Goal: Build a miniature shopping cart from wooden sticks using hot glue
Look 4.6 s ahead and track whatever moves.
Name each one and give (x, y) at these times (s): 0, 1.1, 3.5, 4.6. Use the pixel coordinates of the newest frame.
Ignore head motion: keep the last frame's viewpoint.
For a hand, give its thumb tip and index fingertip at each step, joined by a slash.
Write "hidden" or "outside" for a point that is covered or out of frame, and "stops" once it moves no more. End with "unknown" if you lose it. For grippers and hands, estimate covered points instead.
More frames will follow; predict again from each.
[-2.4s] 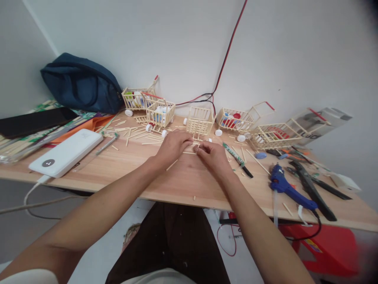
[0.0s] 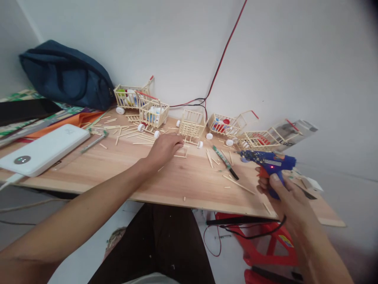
blue hot glue gun: (273, 164) (212, 152) (214, 153) (246, 164)
right hand: (268, 173)/(255, 172) (221, 158)/(210, 161) (222, 159)/(212, 163) (247, 174)/(252, 163)

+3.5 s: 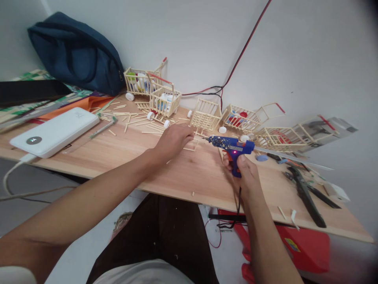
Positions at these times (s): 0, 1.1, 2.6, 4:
blue hot glue gun: (233, 148) (268, 163) (285, 189) (285, 189)
right hand: (239, 156)/(226, 158) (265, 174)/(272, 162) (197, 146)/(197, 150) (198, 146)/(198, 150)

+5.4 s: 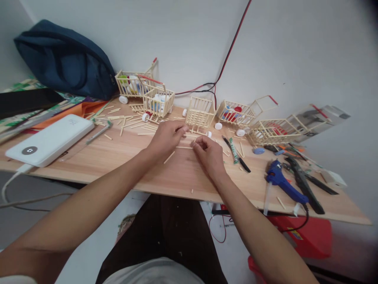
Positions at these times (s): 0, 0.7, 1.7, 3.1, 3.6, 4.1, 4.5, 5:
left hand: (187, 128)/(187, 137) (185, 131)/(184, 132) (181, 135)/(182, 135) (194, 137)/(196, 138) stops

